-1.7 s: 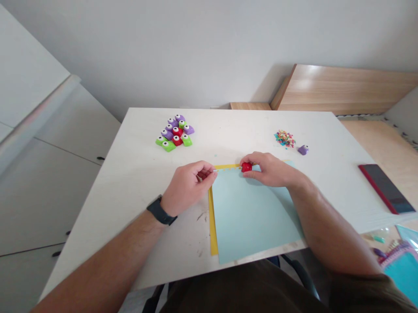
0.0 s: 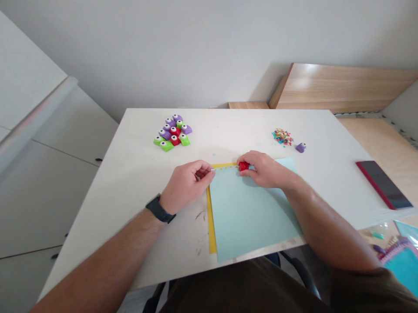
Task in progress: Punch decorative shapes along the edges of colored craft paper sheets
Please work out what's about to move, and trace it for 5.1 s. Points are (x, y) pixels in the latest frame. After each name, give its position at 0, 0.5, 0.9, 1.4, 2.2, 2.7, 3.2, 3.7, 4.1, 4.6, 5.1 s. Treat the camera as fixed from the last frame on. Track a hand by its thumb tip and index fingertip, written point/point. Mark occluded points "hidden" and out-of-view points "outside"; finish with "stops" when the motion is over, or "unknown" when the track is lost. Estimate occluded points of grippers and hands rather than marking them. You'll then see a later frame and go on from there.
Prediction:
red craft punch: (243, 166) (244, 166) (245, 163) (243, 162) (243, 160) (245, 155) (252, 145) (257, 154) (255, 160) stops
left hand: (216, 174)/(213, 175) (216, 174)/(213, 174) (216, 173)/(213, 174) (216, 174)/(213, 175) (216, 175)/(213, 175) (216, 175)/(213, 175) (217, 178)/(215, 180) (217, 187)/(220, 188) stops
right hand: (240, 173)/(240, 170) (242, 175)/(239, 169) (245, 171)/(241, 165) (242, 170)/(237, 164) (243, 164)/(238, 163) (245, 156)/(241, 157) (250, 150)/(250, 143) (247, 155)/(247, 157) (245, 164)/(243, 165) stops

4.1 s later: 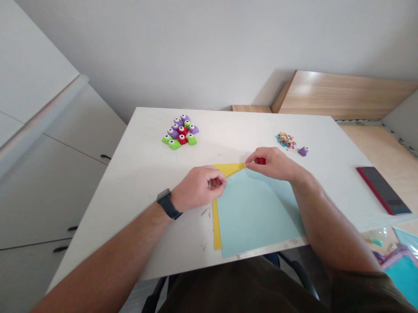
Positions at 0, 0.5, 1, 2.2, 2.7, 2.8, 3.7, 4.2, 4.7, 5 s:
red craft punch: (260, 161) (258, 160) (258, 159) (229, 152) (226, 150) (225, 150) (231, 152) (228, 152) (270, 147) (292, 147)
right hand: (250, 165)/(248, 166) (249, 164)/(249, 167) (251, 162)/(250, 166) (223, 154)/(222, 156) (219, 153)/(220, 154) (222, 151)/(222, 153) (225, 152)/(224, 154) (225, 151)/(225, 154) (264, 148)/(264, 150) (286, 147)/(285, 149)

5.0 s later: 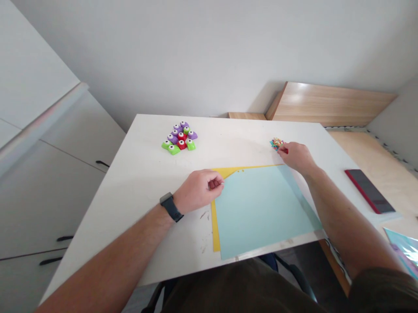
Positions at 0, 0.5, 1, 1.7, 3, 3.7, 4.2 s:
red craft punch: (285, 151) (289, 149) (278, 157) (291, 152) hidden (258, 152) (250, 159)
left hand: (222, 186)/(222, 188) (222, 186)/(222, 188) (222, 186)/(222, 188) (222, 185)/(222, 187) (222, 183)/(221, 185) (220, 177)/(218, 178) (221, 177)/(218, 177)
right hand: (280, 151)/(279, 153) (283, 150)/(280, 150) (273, 154)/(265, 150) (289, 153)/(282, 151) (301, 148)/(308, 149) (256, 156)/(254, 154) (251, 162)/(251, 155)

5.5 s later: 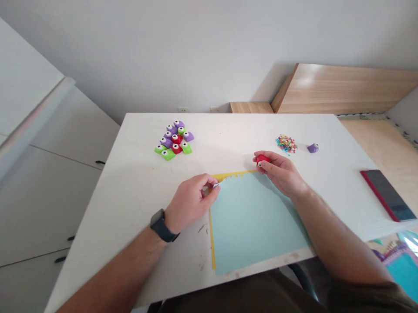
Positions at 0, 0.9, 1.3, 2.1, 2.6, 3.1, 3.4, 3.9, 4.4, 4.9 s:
red craft punch: (262, 161) (262, 161) (265, 160) (262, 159) (248, 162) (247, 164) (245, 165) (244, 169) stops
light blue paper sheet: (256, 217) (256, 219) (257, 221) (251, 213) stops
yellow paper sheet: (211, 221) (211, 223) (211, 222) (200, 216) stops
left hand: (218, 189)/(217, 187) (219, 189)/(218, 189) (219, 188)/(218, 187) (210, 181)/(209, 179) (212, 180)/(209, 179) stops
right hand: (262, 163)/(257, 155) (265, 161)/(259, 156) (264, 162)/(260, 153) (258, 166)/(256, 153) (247, 170)/(242, 157) (248, 171)/(241, 158) (247, 172)/(239, 160) (246, 176)/(237, 165) (245, 179)/(237, 166) (243, 180)/(239, 172)

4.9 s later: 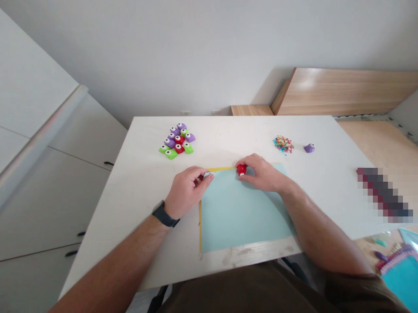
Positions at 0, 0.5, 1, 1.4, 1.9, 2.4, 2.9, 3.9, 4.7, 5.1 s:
right hand: (241, 177)/(237, 170) (240, 176)/(237, 171) (239, 175)/(237, 172) (240, 176)/(237, 172) (240, 176)/(237, 172) (239, 177)/(236, 170) (241, 176)/(236, 167) (239, 174)/(234, 163) (240, 167)/(235, 162) (242, 165)/(235, 162)

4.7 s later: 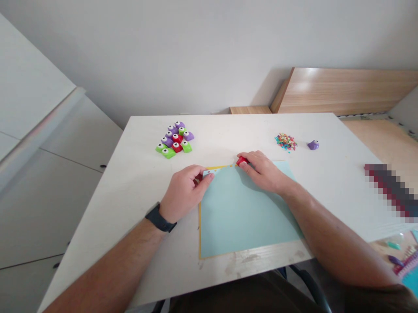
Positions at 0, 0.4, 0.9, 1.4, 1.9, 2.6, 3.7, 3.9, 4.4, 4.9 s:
red craft punch: (242, 162) (241, 161) (241, 161) (241, 160) (245, 157) (250, 158) (250, 164) (250, 165) stops
right hand: (242, 164)/(236, 159) (243, 162)/(236, 159) (243, 166)/(237, 159) (243, 165)/(238, 157) (246, 159)/(242, 153) (252, 163)/(245, 155) (251, 171)/(244, 162) (251, 171)/(245, 166) (250, 174)/(244, 167) (247, 175)/(245, 171)

